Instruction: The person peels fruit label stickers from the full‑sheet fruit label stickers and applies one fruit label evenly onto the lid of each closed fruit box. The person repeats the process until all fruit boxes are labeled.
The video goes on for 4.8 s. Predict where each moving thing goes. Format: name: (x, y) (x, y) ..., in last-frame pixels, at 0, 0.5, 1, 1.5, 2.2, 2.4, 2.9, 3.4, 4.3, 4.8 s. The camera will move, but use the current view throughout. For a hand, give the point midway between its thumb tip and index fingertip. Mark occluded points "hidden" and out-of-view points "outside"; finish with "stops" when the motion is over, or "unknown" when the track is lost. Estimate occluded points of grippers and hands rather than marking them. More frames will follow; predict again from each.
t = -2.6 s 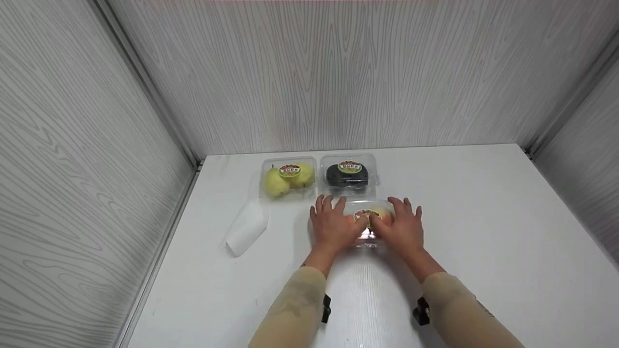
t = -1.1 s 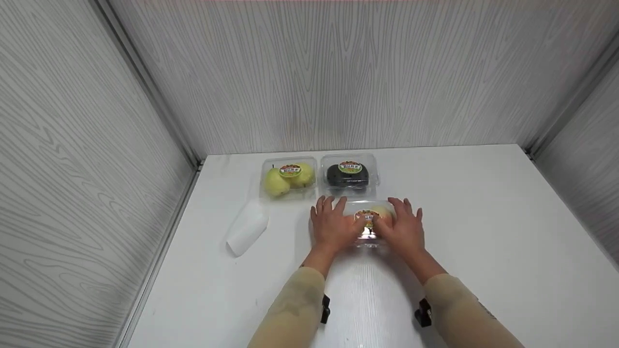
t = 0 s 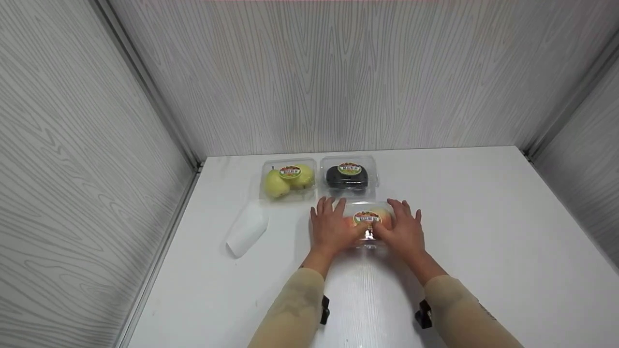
clear plastic box of peaches: (367, 224) (367, 224) (367, 224) (367, 224) (367, 224) (367, 224) (368, 225) (373, 225) (389, 223) (398, 220)
oval fruit label sticker: (367, 219) (367, 219) (367, 219) (367, 219) (367, 219) (367, 219) (368, 219) (373, 219) (390, 216) (399, 213)
left hand: (353, 207) (350, 206) (351, 203) (347, 218) (345, 226) (344, 227) (345, 227) (350, 228) (367, 224) (376, 222)
right hand: (378, 207) (379, 207) (381, 204) (382, 217) (386, 228) (387, 228) (388, 228) (394, 228) (412, 225) (420, 223)

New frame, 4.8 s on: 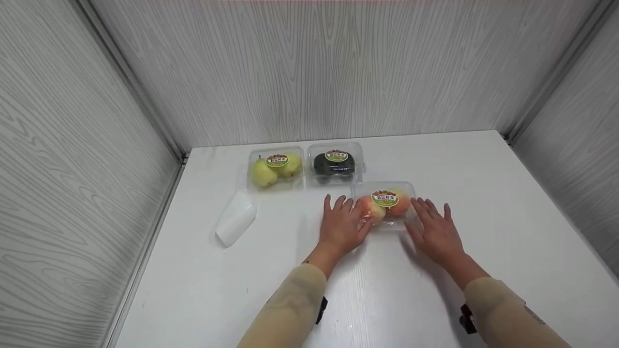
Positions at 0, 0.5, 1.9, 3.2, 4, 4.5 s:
clear plastic box of peaches: (384, 205) (391, 200) (403, 189) (403, 174) (399, 163) hidden
oval fruit label sticker: (385, 198) (392, 194) (405, 182) (404, 167) (401, 156) hidden
left hand: (363, 207) (371, 199) (383, 188) (385, 174) (382, 164) unknown
right hand: (405, 206) (409, 199) (423, 189) (422, 173) (418, 161) unknown

